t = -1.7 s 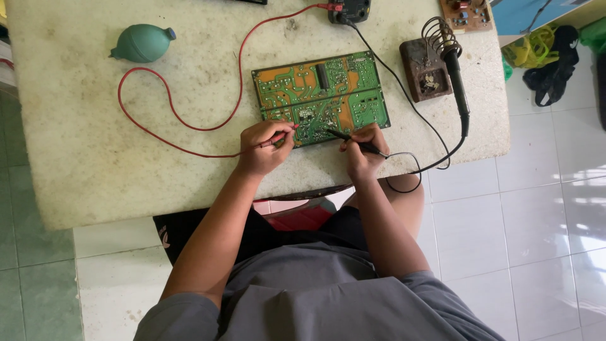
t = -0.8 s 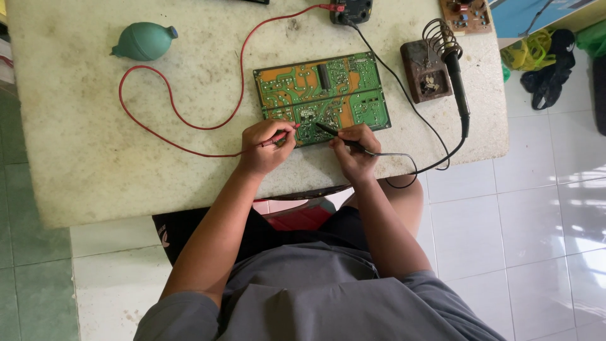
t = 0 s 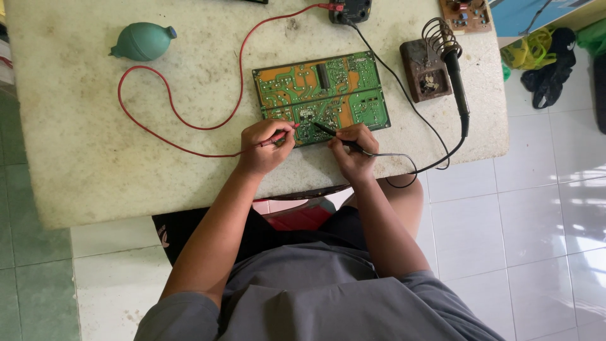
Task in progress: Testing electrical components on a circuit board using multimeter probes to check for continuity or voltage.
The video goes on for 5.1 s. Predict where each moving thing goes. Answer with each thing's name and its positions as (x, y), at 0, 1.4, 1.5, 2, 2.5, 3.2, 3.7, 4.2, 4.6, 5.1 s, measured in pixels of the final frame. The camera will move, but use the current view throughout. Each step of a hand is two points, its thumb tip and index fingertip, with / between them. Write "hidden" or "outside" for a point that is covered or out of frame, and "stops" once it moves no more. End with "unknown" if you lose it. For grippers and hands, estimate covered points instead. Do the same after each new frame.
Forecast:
red multimeter probe: (279, 135) (239, 88) (241, 91) stops
black multimeter probe: (340, 136) (341, 137) (341, 137) (339, 137) (340, 138) (340, 137) (339, 138) (339, 137) (339, 137) (376, 119)
left hand: (293, 129)/(292, 132) (251, 81)/(246, 81) (257, 85)/(251, 85) stops
right hand: (333, 136)/(338, 138) (333, 137)/(338, 137) (333, 137)/(338, 137) (334, 137)/(339, 137) (333, 137)/(340, 138) (333, 137)/(339, 138) (333, 136)/(339, 138) (333, 136)/(339, 138) (333, 136)/(339, 138) (373, 117)/(378, 118)

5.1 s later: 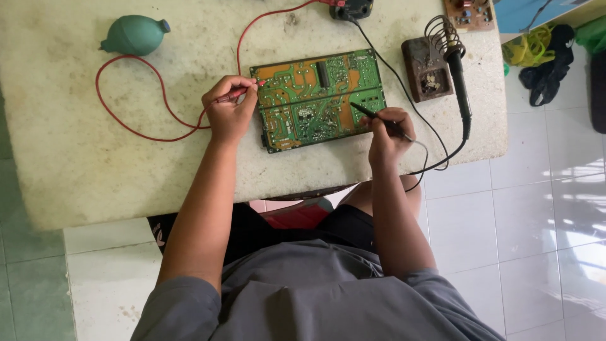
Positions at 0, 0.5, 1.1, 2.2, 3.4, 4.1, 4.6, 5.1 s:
red multimeter probe: (239, 92) (238, 92) (239, 92) (251, 100) (256, 99) stops
black multimeter probe: (377, 118) (369, 130) (369, 131) (368, 132) (370, 132) (348, 127) stops
left hand: (255, 84)/(253, 84) (254, 84)/(253, 84) (255, 84)/(253, 85) (269, 95)/(264, 94) (274, 95)/(271, 94) stops
right hand: (374, 117)/(379, 118) (365, 129)/(370, 134) (364, 129)/(369, 133) (365, 129)/(369, 133) (367, 129)/(371, 133) (345, 123)/(348, 127) stops

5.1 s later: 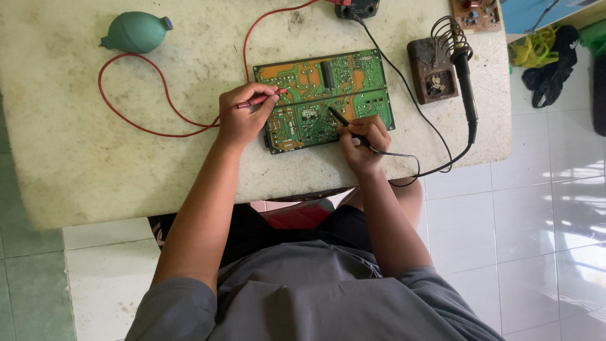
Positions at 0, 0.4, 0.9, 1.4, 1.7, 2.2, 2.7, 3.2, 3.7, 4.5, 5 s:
red multimeter probe: (260, 99) (261, 99) (263, 104) (276, 104) stops
black multimeter probe: (350, 128) (350, 128) (350, 127) (351, 128) (350, 128) (350, 128) (350, 128) (351, 128) (367, 121) (353, 114) (353, 115)
left hand: (278, 93)/(275, 94) (279, 94)/(275, 94) (280, 97)/(278, 98) (292, 98)/(291, 99) stops
right hand: (346, 125)/(349, 129) (345, 126)/(349, 131) (346, 127)/(348, 130) (346, 126)/(349, 130) (345, 126)/(349, 130) (345, 126)/(348, 130) (344, 126)/(349, 131) (345, 126)/(349, 131) (362, 117)/(367, 124) (351, 114)/(352, 121) (352, 115)/(353, 121)

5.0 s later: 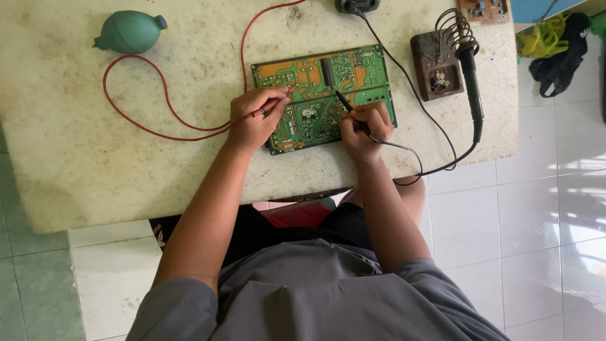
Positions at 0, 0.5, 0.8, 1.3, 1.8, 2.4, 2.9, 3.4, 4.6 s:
red multimeter probe: (274, 102) (273, 102) (273, 102) (273, 102) (273, 102) (273, 101) (273, 102) (274, 127) (276, 128)
black multimeter probe: (354, 114) (356, 120) (350, 126) (349, 126) (349, 126) (343, 130) stops
left hand: (289, 95)/(287, 97) (288, 95)/(286, 96) (289, 96)/(287, 97) (287, 95)/(285, 97) (288, 96)/(286, 98) (290, 95)/(288, 97) (288, 95)/(287, 97) (291, 123)/(288, 124) (291, 120)/(291, 122)
right hand: (353, 113)/(354, 119) (355, 116)/(355, 124) (349, 123)/(350, 130) (347, 124)/(349, 130) (346, 123)/(349, 131) (340, 128)/(341, 135) stops

